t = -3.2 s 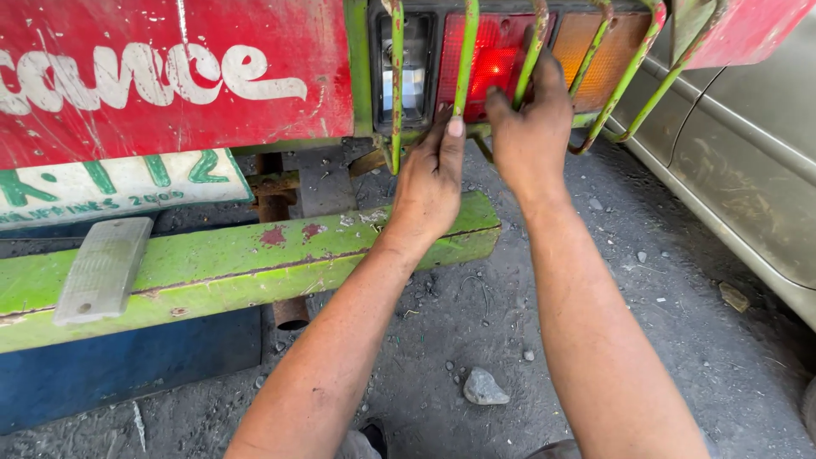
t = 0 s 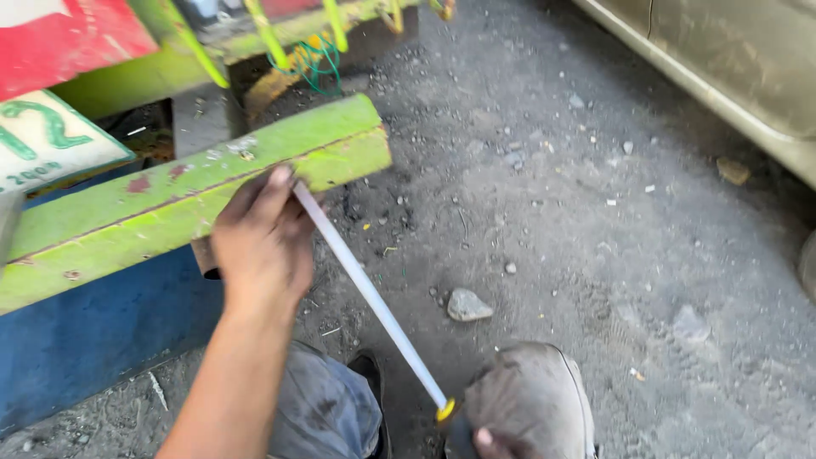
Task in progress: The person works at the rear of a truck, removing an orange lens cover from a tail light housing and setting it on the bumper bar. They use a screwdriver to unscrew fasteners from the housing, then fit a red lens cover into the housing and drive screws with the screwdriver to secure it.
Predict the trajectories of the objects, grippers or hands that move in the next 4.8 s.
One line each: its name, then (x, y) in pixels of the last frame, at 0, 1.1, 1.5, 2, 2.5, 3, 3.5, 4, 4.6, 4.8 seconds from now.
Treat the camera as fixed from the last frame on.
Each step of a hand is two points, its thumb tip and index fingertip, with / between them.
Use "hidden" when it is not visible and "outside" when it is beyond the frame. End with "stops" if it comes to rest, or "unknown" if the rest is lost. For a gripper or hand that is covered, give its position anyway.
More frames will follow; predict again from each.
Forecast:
black and yellow screwdriver: (405, 347) (432, 210) (436, 190) (420, 197) (415, 201) (414, 197) (433, 193) (427, 191) (419, 186) (409, 182)
left hand: (283, 174)/(285, 162) (346, 17)/outside (360, 51)/(392, 59) (352, 57)/(383, 50) (358, 63)/(377, 59) (350, 52)/(367, 57) (356, 66)/(377, 52) (356, 64)/(371, 54) (210, 109)/(210, 94) (242, 160)/(248, 142)
right hand: (487, 420)/(483, 428) (441, 307)/(457, 242) (483, 254)/(458, 226) (493, 284)/(456, 273) (437, 314)/(479, 262) (435, 300)/(468, 254) (488, 285)/(476, 252) (446, 297)/(508, 246) (446, 289)/(496, 250) (432, 283)/(488, 242)

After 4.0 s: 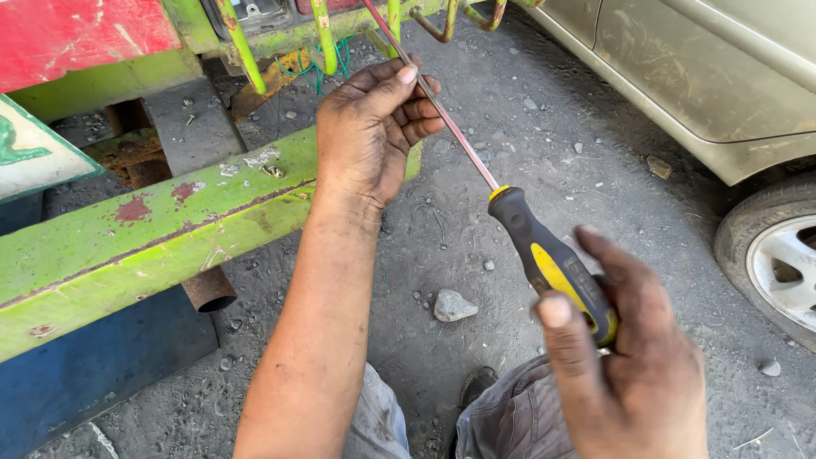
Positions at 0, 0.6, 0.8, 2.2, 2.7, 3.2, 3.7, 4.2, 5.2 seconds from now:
black and yellow screwdriver: (504, 200) (495, 196) (490, 192) hidden (566, 303) (557, 300) (542, 250) (508, 161) (510, 98)
small metal screw: hidden hidden hidden (358, 96) (364, 101) (357, 25) outside outside outside
left hand: (403, 76)/(413, 65) (247, 122)/(243, 105) (265, 177)/(268, 157) (335, 99)/(345, 89) (343, 96)/(360, 97) (360, 107)/(371, 112) outside outside outside
right hand: (543, 303)/(590, 249) (536, 296)/(582, 253) (524, 291)/(579, 246) unknown

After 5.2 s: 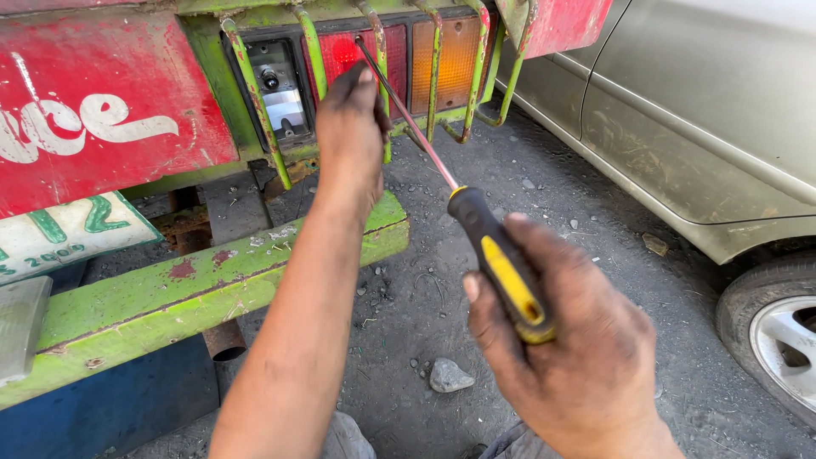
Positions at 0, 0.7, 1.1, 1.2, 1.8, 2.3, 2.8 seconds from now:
black and yellow screwdriver: (462, 198) (467, 189) (466, 189) (468, 187) (459, 184) (459, 176) (465, 183)
small metal screw: (358, 41) (360, 33) (354, 38) (352, 41) (344, 47) stops
left hand: (364, 81)/(376, 69) (477, 211)/(492, 179) (467, 235)/(488, 179) (469, 235)/(486, 181) (459, 218)/(492, 178) (462, 215)/(486, 184) (461, 208)/(488, 172)
right hand: (480, 285)/(528, 221) (510, 314)/(569, 273) (515, 312)/(566, 285) (497, 325)/(595, 252) (513, 310)/(581, 286) (510, 311)/(565, 256) (512, 307)/(577, 241)

